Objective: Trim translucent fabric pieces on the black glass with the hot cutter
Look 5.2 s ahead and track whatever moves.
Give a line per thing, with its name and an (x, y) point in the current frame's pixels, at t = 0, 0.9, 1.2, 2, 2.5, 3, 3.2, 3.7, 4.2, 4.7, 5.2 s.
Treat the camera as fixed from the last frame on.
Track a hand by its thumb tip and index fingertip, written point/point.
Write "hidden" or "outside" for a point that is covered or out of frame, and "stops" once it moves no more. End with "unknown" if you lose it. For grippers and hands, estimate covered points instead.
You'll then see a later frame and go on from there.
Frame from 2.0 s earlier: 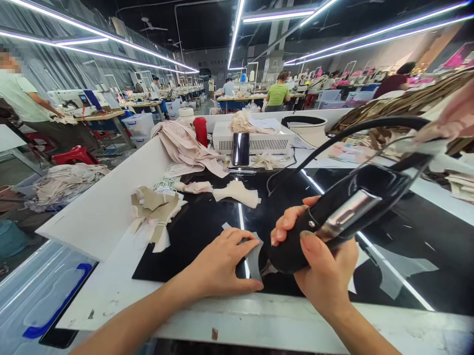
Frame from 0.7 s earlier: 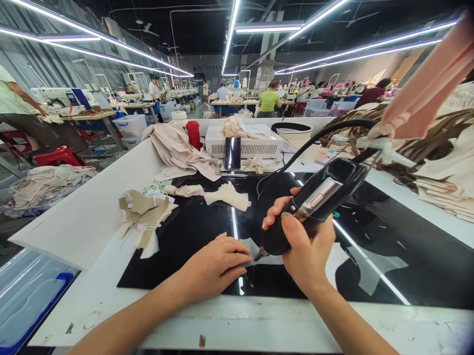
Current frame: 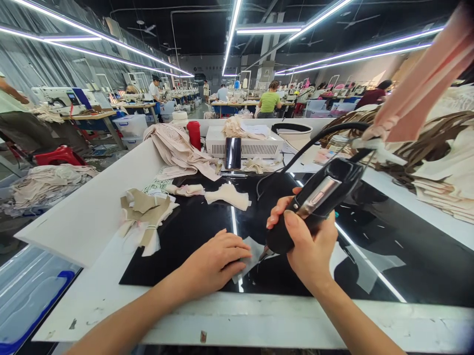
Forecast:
black handheld hot cutter: (315, 202) (309, 209) (306, 215) (334, 209) (341, 206) (334, 204) (329, 203) (342, 201) (352, 199) (354, 191) (373, 182)
translucent fabric piece: (253, 252) (249, 256) (248, 257) (252, 259) (256, 258) (254, 259) (254, 259) (256, 258) (258, 256) (249, 256) (245, 260)
left hand: (245, 267)/(256, 263) (247, 290)/(258, 268) (250, 297)/(258, 268) (248, 299)/(250, 272) (253, 291)/(262, 260) (253, 290)/(263, 261) (252, 289)/(263, 261) (250, 287)/(262, 263) (250, 287)/(262, 262) (239, 251)/(245, 240) (239, 253)/(242, 256)
right hand: (281, 211)/(295, 194) (276, 218)/(288, 200) (272, 225)/(283, 207) (291, 217)/(304, 198) (296, 211)/(312, 194) (291, 210)/(307, 198) (290, 210)/(304, 199) (297, 207)/(311, 197) (309, 203)/(325, 193) (310, 199)/(323, 193) (265, 242)/(257, 231)

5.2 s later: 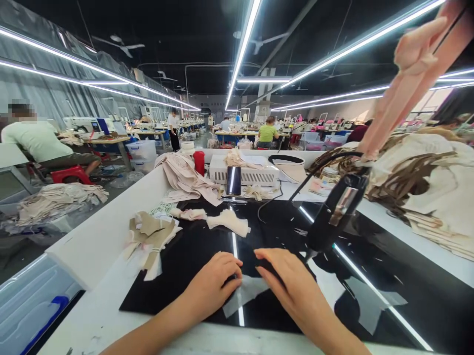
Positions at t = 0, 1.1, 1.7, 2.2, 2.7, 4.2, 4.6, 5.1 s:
translucent fabric piece: (246, 290) (231, 261) (227, 238) (228, 218) hidden hidden hidden hidden
translucent fabric piece: hidden hidden hidden hidden hidden (285, 289) (269, 287) (253, 293)
white curved pattern template: (327, 283) (327, 283) (327, 283) (327, 283) (327, 283) (310, 276) (315, 286) (315, 286)
left hand: (240, 282)/(243, 285) (230, 254)/(226, 254) (225, 235)/(223, 227) (230, 212)/(228, 208) (222, 212)/(225, 207) (270, 300)/(275, 276) (256, 285)/(261, 291) (244, 297)/(250, 297)
right hand: (264, 270)/(256, 258) (237, 252)/(240, 260) (236, 240)/(233, 245) (232, 218)/(234, 219) (232, 249)/(231, 247) (310, 288)/(295, 283) (285, 299)/(268, 291) (266, 309)/(258, 297)

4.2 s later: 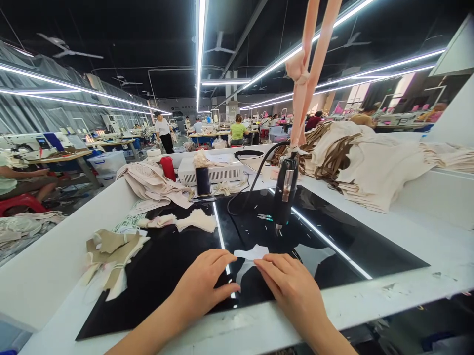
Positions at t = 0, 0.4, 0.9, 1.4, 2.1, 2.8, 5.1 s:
translucent fabric piece: (243, 271) (229, 274) (218, 283) (215, 278) stops
translucent fabric piece: (314, 257) (314, 257) (314, 257) (314, 257) (314, 257) (315, 268) (225, 319)
white curved pattern template: (255, 253) (252, 261) (252, 261) (249, 260) (244, 238) stops
left hand: (235, 285)/(238, 262) (222, 275)/(227, 279) (210, 289)/(217, 288) (204, 286)/(211, 280) (203, 290)/(211, 276) (210, 302)/(217, 287) (221, 306)/(218, 313)
right hand: (264, 265)/(255, 263) (243, 280)/(231, 277) (230, 294)/(225, 286) (259, 277)/(253, 266) (293, 269)/(282, 265) (330, 264)/(321, 263) (224, 314)/(239, 329)

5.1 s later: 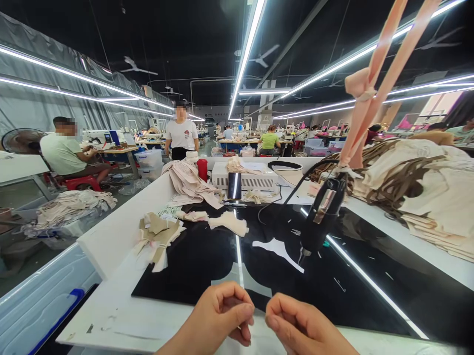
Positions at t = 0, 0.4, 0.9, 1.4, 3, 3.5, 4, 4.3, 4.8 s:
translucent fabric piece: (259, 318) (255, 313) (256, 294) (255, 288) (250, 301) (246, 300) (245, 281) (243, 272) (240, 272)
left hand: (259, 303)/(251, 311) (244, 286)/(229, 295) (236, 282)/(230, 287) (232, 279)/(229, 282) (255, 304)/(245, 307) (253, 297)/(247, 306) (244, 280)/(241, 283) (234, 270)/(234, 267) (232, 279)/(232, 283)
right hand: (261, 311)/(272, 333) (269, 307)/(275, 323) (273, 301)/(280, 314) (276, 296)/(281, 311) unknown

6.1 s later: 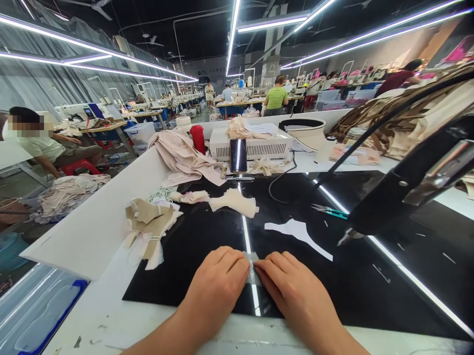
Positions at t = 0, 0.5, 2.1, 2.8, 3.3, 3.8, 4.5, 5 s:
black handheld hot cutter: (415, 179) (415, 179) (387, 176) (305, 192) (293, 196) (294, 195) (284, 197) (274, 200)
translucent fabric piece: (252, 268) (252, 260) (263, 277) stops
translucent fabric piece: (252, 269) (252, 260) (264, 275) (266, 280) stops
left hand: (245, 268)/(251, 269) (254, 275)/(259, 271) (264, 286)/(257, 274) (265, 289)/(258, 276) stops
right hand: (263, 266)/(259, 275) (264, 266)/(261, 276) (374, 181)/(383, 158) (303, 214)/(288, 185) (272, 211)/(283, 195) (274, 210)/(285, 195) (264, 208)/(276, 194) (259, 206)/(270, 193)

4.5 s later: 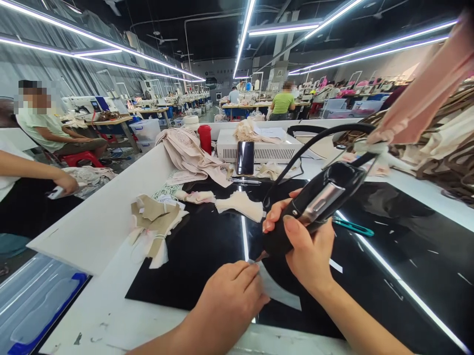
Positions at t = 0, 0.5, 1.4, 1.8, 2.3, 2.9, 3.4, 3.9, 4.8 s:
black handheld hot cutter: (315, 205) (305, 207) (411, 239) (406, 241) (419, 249) (343, 226) (286, 218) (284, 216) (278, 218)
translucent fabric piece: (273, 286) (272, 286) (272, 286) (273, 286) (273, 286) (252, 280) (228, 282) (232, 282) (235, 283)
translucent fabric piece: (273, 286) (272, 286) (272, 286) (273, 286) (273, 286) (252, 280) (228, 282) (232, 282) (235, 283)
left hand: (268, 292)/(261, 286) (269, 294)/(261, 284) (266, 296)/(264, 282) (267, 296)/(265, 282) (266, 296)/(264, 282) (227, 279)/(235, 269) (222, 291)/(225, 277) (222, 281)/(223, 281) (216, 279)/(224, 274)
right hand: (280, 213)/(291, 199) (274, 211)/(285, 199) (361, 251)/(363, 225) (353, 248)/(361, 228) (360, 258)/(363, 235) (295, 246)/(303, 215) (247, 234)/(262, 212) (243, 230)/(260, 210) (241, 229)/(255, 213)

